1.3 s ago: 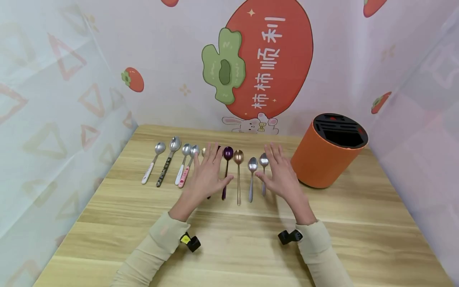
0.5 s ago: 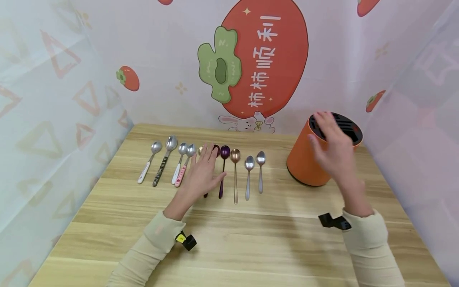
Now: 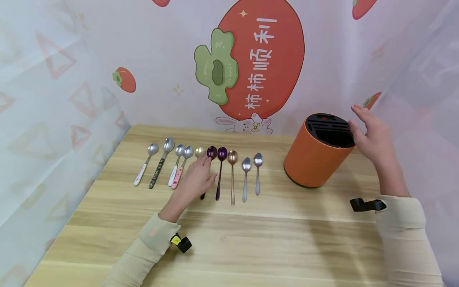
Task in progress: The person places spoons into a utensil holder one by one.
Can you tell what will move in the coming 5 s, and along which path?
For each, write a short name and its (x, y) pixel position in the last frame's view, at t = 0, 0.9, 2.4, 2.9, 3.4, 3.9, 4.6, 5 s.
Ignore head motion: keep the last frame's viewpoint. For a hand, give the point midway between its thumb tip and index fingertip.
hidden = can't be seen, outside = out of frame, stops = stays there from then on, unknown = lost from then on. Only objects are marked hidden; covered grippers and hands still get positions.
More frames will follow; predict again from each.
purple metal spoon: (209, 167) (209, 167) (211, 166) (218, 155) (227, 148) (238, 138) (262, 130) (274, 126)
left hand: (209, 166) (204, 177) (202, 178) (213, 168) (224, 159) (237, 150) (260, 142) (272, 137)
right hand: (349, 113) (345, 122) stops

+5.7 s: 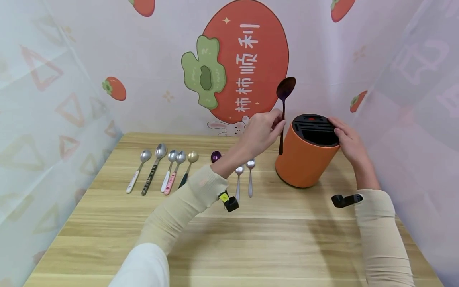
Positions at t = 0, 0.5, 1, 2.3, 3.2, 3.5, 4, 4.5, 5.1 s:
purple metal spoon: (283, 113) (301, 101) (320, 98) (328, 120) (328, 138) stops
left hand: (282, 122) (300, 111) (318, 108) (326, 125) (301, 120) (290, 124) (277, 140) (257, 153) (236, 164)

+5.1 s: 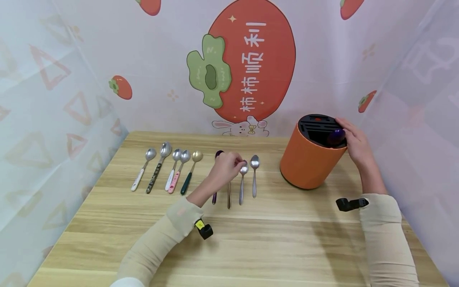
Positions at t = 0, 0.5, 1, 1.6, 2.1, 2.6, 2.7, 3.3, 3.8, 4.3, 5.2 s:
purple metal spoon: (217, 177) (217, 177) (216, 176) (216, 177) (217, 171) (225, 164) (227, 163) (238, 154) (252, 147) (261, 135) (285, 117)
left hand: (241, 164) (219, 172) (212, 177) (211, 178) (212, 174) (222, 167) (224, 166) (236, 158) (249, 153) (258, 141) (284, 123)

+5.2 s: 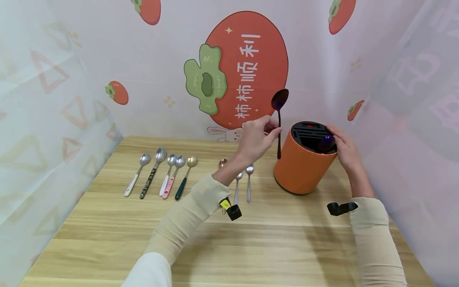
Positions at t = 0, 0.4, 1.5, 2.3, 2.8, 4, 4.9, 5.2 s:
purple metal spoon: (279, 122) (298, 111) (330, 123) (318, 136) stops
copper spoon: (223, 165) (223, 165) (223, 165) (223, 165) (223, 165) (223, 165) (232, 183) (230, 183)
left hand: (278, 129) (296, 119) (324, 129) (307, 130) (273, 132) (231, 170) (221, 183) (221, 182)

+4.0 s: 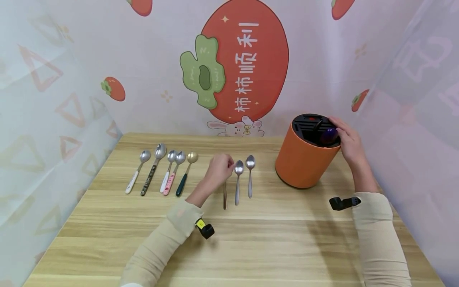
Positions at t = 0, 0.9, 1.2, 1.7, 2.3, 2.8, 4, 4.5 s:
copper spoon: (224, 183) (224, 181) (224, 180) (227, 173) (236, 165) (246, 158) (280, 134) (300, 116)
left hand: (230, 166) (221, 179) (220, 178) (224, 174) (235, 164) (245, 159) (278, 137) (298, 119)

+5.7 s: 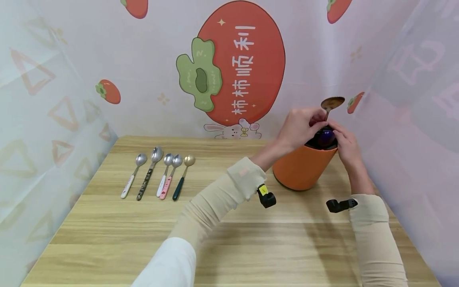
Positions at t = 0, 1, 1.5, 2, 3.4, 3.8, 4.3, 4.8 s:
copper spoon: (327, 119) (337, 141) stops
left hand: (325, 122) (309, 129) (274, 143) (250, 161) (233, 181) stops

